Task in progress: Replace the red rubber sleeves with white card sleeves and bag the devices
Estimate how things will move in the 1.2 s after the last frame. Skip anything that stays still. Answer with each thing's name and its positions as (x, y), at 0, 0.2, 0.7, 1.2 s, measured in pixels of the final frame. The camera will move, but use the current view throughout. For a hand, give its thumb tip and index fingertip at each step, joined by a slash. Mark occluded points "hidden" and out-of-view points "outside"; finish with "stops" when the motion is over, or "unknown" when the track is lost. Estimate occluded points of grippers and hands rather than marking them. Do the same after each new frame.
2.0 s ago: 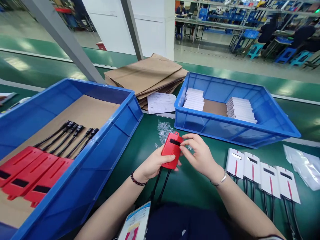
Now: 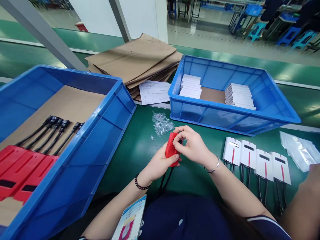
red device with black cables: (172, 149) (171, 146) (161, 141) (139, 150)
left hand: (183, 154)/(180, 143) (182, 152)/(179, 141) (169, 145)/(167, 139) (147, 151)/(147, 145)
right hand: (177, 143)/(177, 145) (177, 141)/(177, 144) (194, 132)/(196, 131) (188, 134)/(184, 137)

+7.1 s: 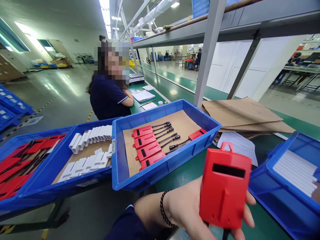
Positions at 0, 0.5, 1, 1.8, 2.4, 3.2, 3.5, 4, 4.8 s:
red device with black cables: (225, 187) (211, 169) (230, 198) (226, 195) (235, 214) (234, 221) (236, 221) outside (235, 216)
plain white card sleeve back: hidden hidden (279, 233) (265, 226) outside (243, 239) (247, 239) outside outside
left hand: outside/(256, 205) (221, 192)/(225, 175) (232, 221)/(243, 212) (235, 212)/(236, 201) (240, 236)/(246, 231) (238, 233)/(247, 237) (236, 232)/(248, 238) outside (238, 230)/(241, 219)

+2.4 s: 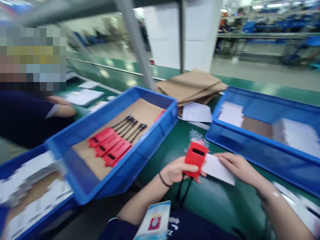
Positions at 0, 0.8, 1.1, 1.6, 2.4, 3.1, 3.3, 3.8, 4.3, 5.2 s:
red device with black cables: (195, 159) (197, 164) (199, 162) (203, 171) (199, 160) (206, 160) (203, 159) (208, 186) (205, 173) (198, 171)
plain white card sleeve back: (219, 169) (208, 170) (211, 169) (214, 183) (219, 168) (226, 161) (226, 160) (229, 173) (226, 176) (227, 185)
white card sleeve front with slots: hidden hidden hidden hidden hidden hidden hidden (229, 176) (225, 173) (228, 163)
white-sleeved device with black cables: (286, 197) (286, 197) (286, 197) (286, 197) (283, 200) (283, 194) (281, 194) (279, 191) stops
left hand: (198, 169)/(205, 165) (199, 169)/(207, 168) (198, 169)/(208, 168) (199, 175)/(211, 174) (201, 167)/(205, 160) (206, 165)/(210, 157) (204, 165)/(210, 158) (212, 202)/(219, 193) (208, 182)/(210, 182) (198, 167)/(206, 167)
right hand: (218, 158)/(210, 158) (206, 172)/(203, 159) (206, 171)/(204, 160) (207, 167)/(209, 172) (281, 227)/(281, 225) (290, 222)/(287, 216) (277, 221)/(286, 216) (255, 175)/(242, 170) (236, 176)/(230, 178) (239, 188)/(239, 165)

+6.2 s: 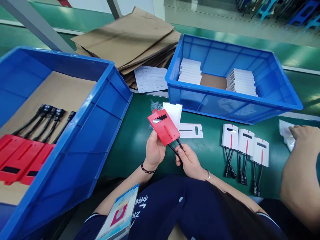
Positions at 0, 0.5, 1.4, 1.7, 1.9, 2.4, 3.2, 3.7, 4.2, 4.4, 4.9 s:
red device with black cables: (164, 127) (167, 126) (164, 123) (160, 125) (157, 125) (158, 126) (173, 129) (179, 135) (179, 137) (178, 137) (178, 135)
plain white card sleeve back: (173, 115) (180, 121) (164, 129) (157, 127) (154, 127) (155, 126) (170, 129) (177, 134) (178, 136) (177, 137) (175, 133)
white card sleeve front with slots: (190, 131) (190, 131) (190, 131) (190, 131) (190, 131) (190, 131) (184, 140) (179, 135) (179, 137) (178, 137) (180, 135)
left hand: (155, 129)/(165, 127) (162, 133)/(164, 125) (176, 144)/(165, 125) (174, 137)/(162, 121) (164, 131)/(159, 118) (160, 132)/(162, 120) (170, 132)/(177, 126) (174, 129)/(185, 129) (180, 139)/(182, 126) (179, 140)/(183, 128) (179, 144)/(181, 131)

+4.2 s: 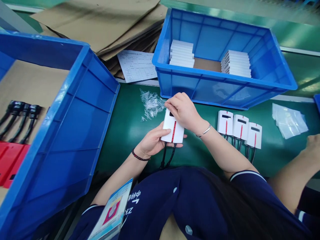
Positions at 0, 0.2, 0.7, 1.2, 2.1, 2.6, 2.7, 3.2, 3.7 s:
red device with black cables: (173, 127) (172, 127) (172, 124) (174, 127) (155, 120) (164, 119) (169, 119) (173, 116) (180, 131)
plain white card sleeve back: (171, 126) (171, 126) (168, 123) (171, 125) (157, 119) (164, 119) (168, 120) (173, 116) (178, 129)
white card sleeve front with slots: (173, 127) (172, 127) (174, 125) (176, 129) (153, 121) (164, 119) (169, 120) (173, 116) (181, 132)
left hand: (173, 128)/(175, 115) (173, 129)/(176, 117) (173, 133)/(175, 120) (171, 134)/(175, 129) (157, 129)/(158, 125) (160, 129)/(162, 121) (158, 129)/(165, 121) (166, 128)/(169, 120) (175, 137)/(178, 131)
right hand: (166, 103)/(166, 109) (165, 104)/(164, 109) (179, 105)/(170, 107) (176, 111)/(171, 112) (162, 133)/(172, 134) (173, 122)/(174, 123) (177, 117)/(178, 122) (183, 117)/(182, 120) (187, 111)/(185, 118)

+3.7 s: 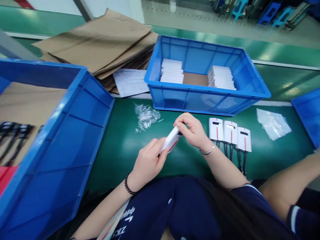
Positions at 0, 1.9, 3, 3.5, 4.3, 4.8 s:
red device with black cables: (170, 140) (203, 126) stops
red device with black cables: hidden hidden (143, 128) (146, 126) (155, 138) (156, 137)
plain white card sleeve back: (169, 139) (203, 126) stops
white card sleeve front with slots: (171, 141) (203, 126) stops
left hand: (166, 146)/(170, 141) outside unknown

